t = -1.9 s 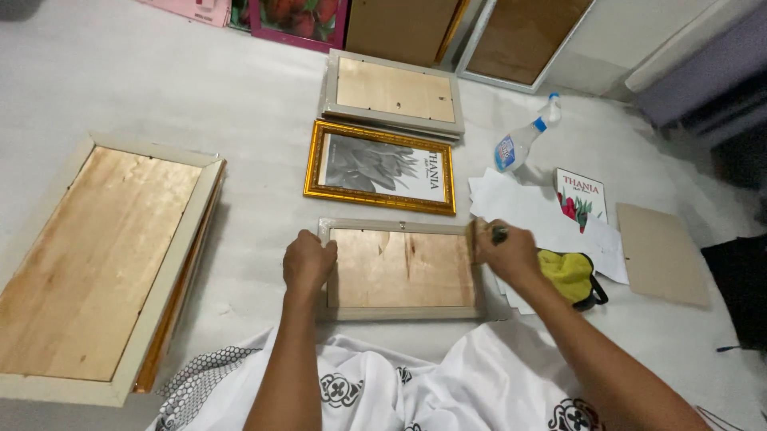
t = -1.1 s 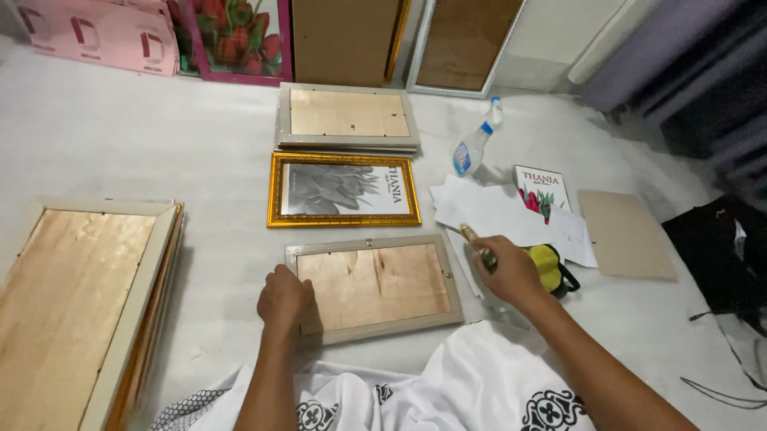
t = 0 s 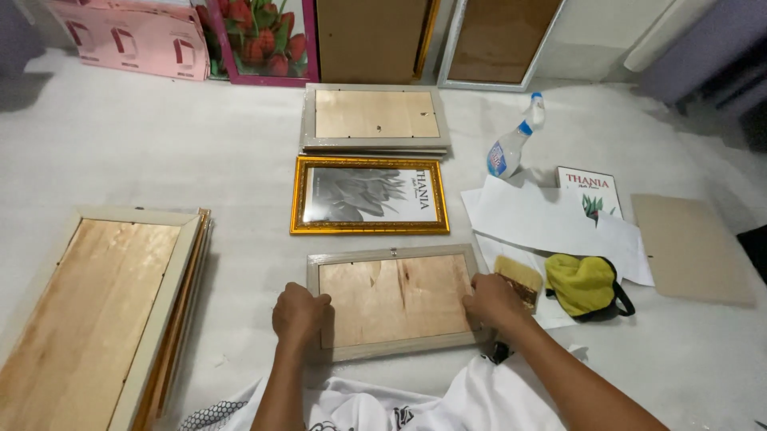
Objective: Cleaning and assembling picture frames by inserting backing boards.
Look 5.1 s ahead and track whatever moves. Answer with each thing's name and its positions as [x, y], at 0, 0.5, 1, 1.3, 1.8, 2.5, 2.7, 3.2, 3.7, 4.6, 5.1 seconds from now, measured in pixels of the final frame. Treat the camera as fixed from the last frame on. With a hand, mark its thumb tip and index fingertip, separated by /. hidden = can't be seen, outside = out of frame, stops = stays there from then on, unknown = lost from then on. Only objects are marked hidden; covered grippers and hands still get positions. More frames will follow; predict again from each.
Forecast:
plywood backing board: [395, 300] [402, 290] [402, 292] [402, 290] [391, 291] [389, 292] [392, 289] [401, 227] [385, 195] [394, 199] [394, 199]
left hand: [326, 301]/[304, 301] [319, 267]/[329, 275] [322, 268]/[331, 278] [334, 268]/[329, 273] [321, 283]/[301, 279] [328, 267]/[315, 278] [316, 264]/[312, 273] [289, 250]/[294, 256] [341, 294]/[313, 274] [339, 331]/[294, 304] [350, 326]/[336, 319]
right hand: [463, 302]/[475, 296] [488, 334]/[490, 318] [475, 306]/[486, 301] [468, 304]/[488, 291] [468, 295]/[474, 291] [461, 292]/[469, 291] [462, 275]/[475, 295] [483, 247]/[484, 244] [464, 211]/[466, 210] [457, 319]/[475, 291] [434, 321]/[444, 301]

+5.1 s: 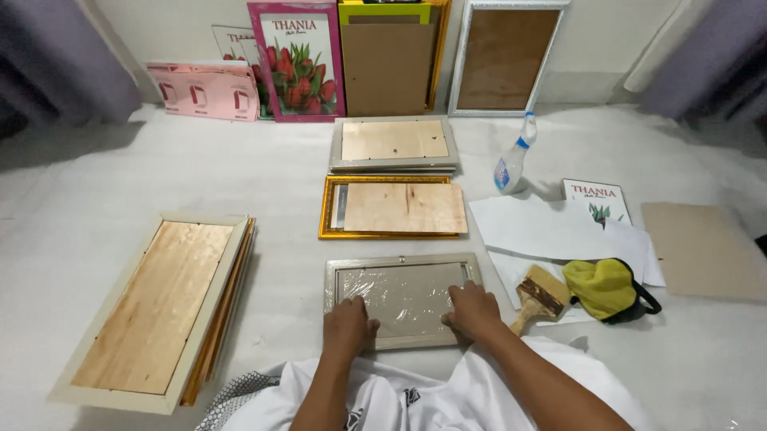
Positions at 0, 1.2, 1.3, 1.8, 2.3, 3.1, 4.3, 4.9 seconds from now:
clear plastic sheet: [404, 299] [409, 296] [410, 294] [412, 290] [477, 273] [568, 293] stops
grey cardboard insert: [404, 300] [404, 300] [404, 300] [404, 300] [404, 300] [407, 305] [440, 273] [384, 210]
left hand: [371, 322]/[359, 315] [381, 279]/[379, 282] [379, 278]/[377, 276] [384, 283]/[376, 274] [375, 289]/[366, 282] [389, 321]/[352, 297] [374, 286]/[379, 279] [366, 268]/[347, 260]
right hand: [446, 318]/[455, 301] [443, 313]/[446, 303] [447, 314]/[454, 306] [442, 307]/[447, 278] [476, 281]/[492, 274] [467, 281]/[464, 287] [488, 246]/[489, 249] [521, 315]/[531, 325]

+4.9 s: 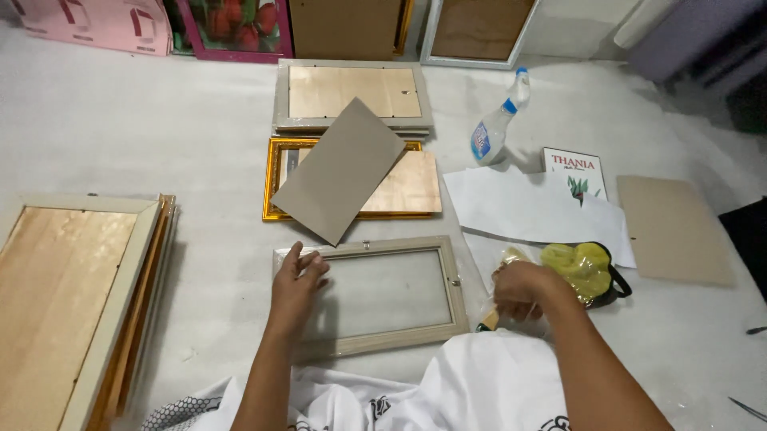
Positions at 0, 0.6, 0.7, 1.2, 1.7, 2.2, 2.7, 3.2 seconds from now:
wooden paintbrush: [508, 287] [559, 310] [578, 323] [756, 368] [322, 415] outside [138, 417] [340, 347]
left hand: [320, 260]/[295, 247] [288, 263]/[269, 254] [289, 264]/[269, 254] [260, 266]/[255, 254] [233, 267]/[220, 255] [221, 277]/[210, 261] [269, 275]/[255, 260] [292, 276]/[274, 261]
right hand: [496, 303]/[504, 313] [540, 293]/[554, 287] [568, 292]/[578, 288] [762, 294]/outside [428, 318]/[434, 305] [291, 289]/[298, 285] [315, 331]/[315, 324] [406, 308]/[409, 291]

